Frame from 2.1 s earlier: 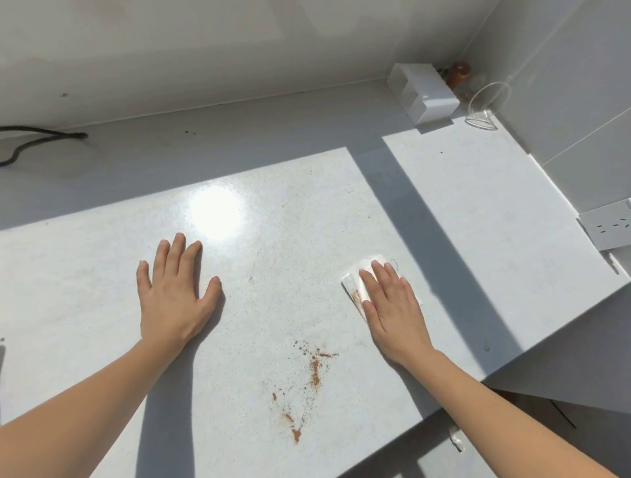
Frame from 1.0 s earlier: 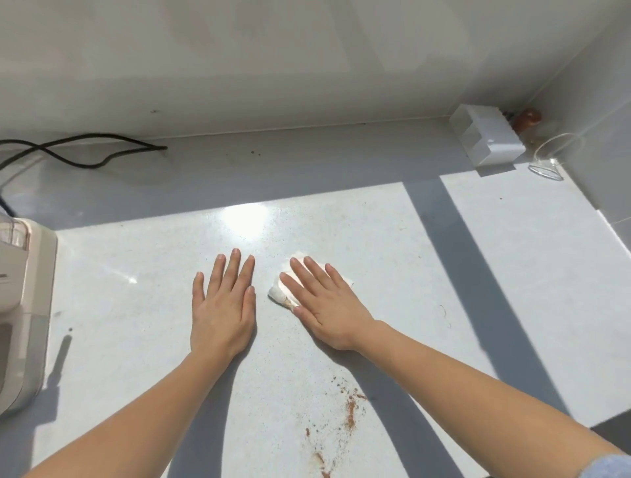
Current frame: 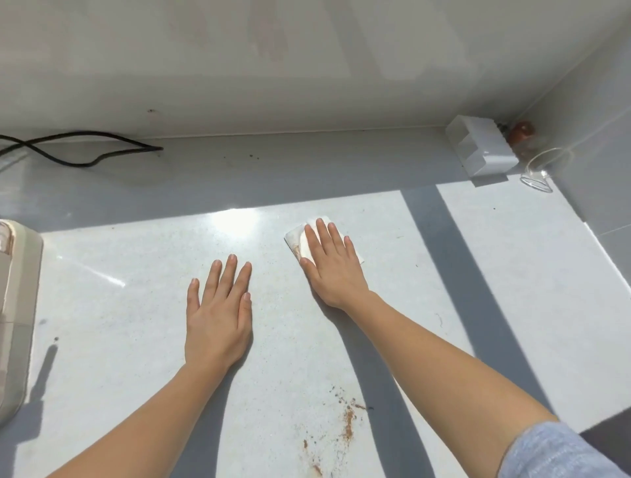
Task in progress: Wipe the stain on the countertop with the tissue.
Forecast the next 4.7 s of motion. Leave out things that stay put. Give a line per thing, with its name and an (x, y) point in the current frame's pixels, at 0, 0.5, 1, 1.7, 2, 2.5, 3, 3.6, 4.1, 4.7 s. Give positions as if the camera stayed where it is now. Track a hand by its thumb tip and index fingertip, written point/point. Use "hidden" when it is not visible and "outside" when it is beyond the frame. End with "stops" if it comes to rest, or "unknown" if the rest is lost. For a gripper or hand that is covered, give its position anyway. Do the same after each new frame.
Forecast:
white paper tissue: (314, 243) (454, 357) (457, 412) (381, 423) (418, 385) (330, 396) (350, 329) (249, 411) (270, 438) outside
left hand: (243, 293)/(244, 261) (242, 296)/(244, 265) (242, 297)/(244, 268) (244, 306)/(245, 284) (210, 387)/(213, 340) (205, 475)/(183, 434) outside outside/(124, 466) outside outside
right hand: (305, 256)/(311, 225) (444, 364)/(464, 337) (451, 431)/(462, 389) (367, 446)/(377, 401) (416, 401)/(422, 362) (331, 418)/(318, 374) (351, 344)/(342, 307) (264, 423)/(230, 401) (291, 433)/(249, 426) outside

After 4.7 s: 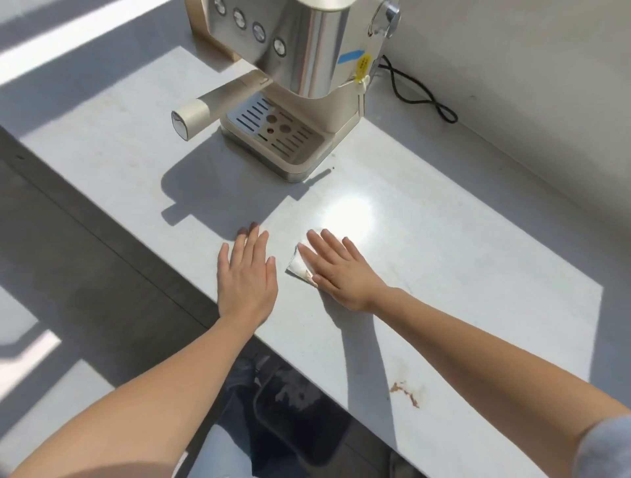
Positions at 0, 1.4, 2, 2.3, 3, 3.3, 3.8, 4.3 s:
white paper tissue: (310, 261) (383, 353) (434, 396) (434, 369) (447, 443) (399, 429) (359, 370) (399, 368)
left hand: (269, 255)/(262, 233) (392, 363)/(404, 325) (438, 414)/(460, 389) (425, 376)/(450, 363) (434, 476)/(463, 451) (348, 432)/(416, 451) (351, 373)/(378, 341) (388, 360)/(418, 342)
right hand: (316, 272)/(304, 243) (496, 387)/(506, 358) stops

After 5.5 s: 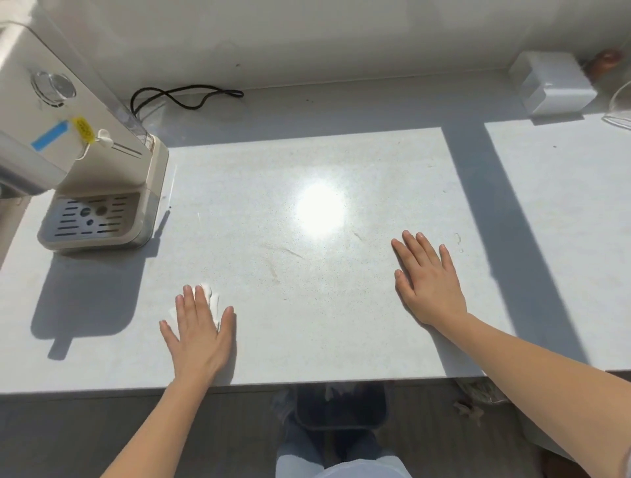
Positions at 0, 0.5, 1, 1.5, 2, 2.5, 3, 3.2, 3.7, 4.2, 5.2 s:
white paper tissue: (200, 307) (264, 253) (368, 259) (383, 245) (410, 220) (323, 179) (207, 305) (231, 351) (167, 332) (394, 293) (410, 223)
left hand: (226, 309)/(197, 288) (290, 259)/(262, 232) (390, 286)/(380, 244) (383, 270)/(398, 238) (403, 234)/(425, 213) (328, 187)/(328, 165) (228, 313)/(205, 285) (265, 357)/(229, 328) (204, 326)/(164, 311) (412, 323)/(410, 280) (414, 243)/(422, 212)
right hand: (401, 270)/(398, 240) (400, 270)/(397, 240) (402, 269)/(405, 236) (401, 268)/(410, 231) (401, 269)/(405, 240) (409, 264)/(406, 236) (401, 268)/(404, 236) (394, 274)/(404, 238) (396, 271)/(401, 237) (425, 260)/(433, 229) (433, 302)/(459, 269)

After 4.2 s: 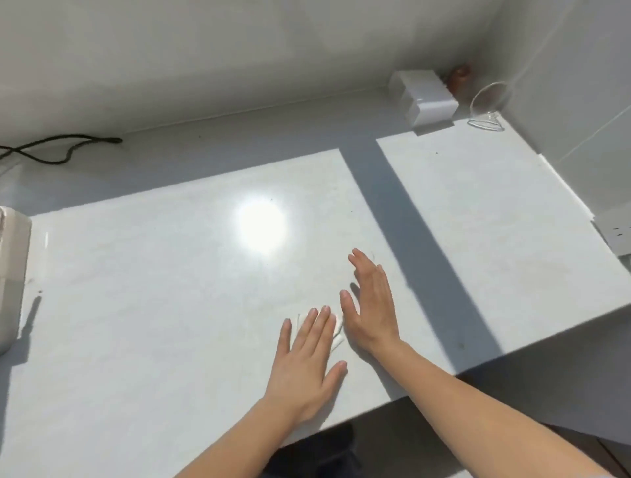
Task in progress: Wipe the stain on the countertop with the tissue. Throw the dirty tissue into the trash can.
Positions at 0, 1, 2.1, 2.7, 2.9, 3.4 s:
white paper tissue: (321, 331) (326, 252) (277, 432) outside outside outside
left hand: (343, 360)/(335, 313) (334, 272)/(335, 237) (272, 462)/(276, 412) outside/(292, 465) outside outside
right hand: (344, 289)/(346, 256) (361, 329)/(380, 287) (367, 331)/(375, 290) outside/(272, 461) outside outside

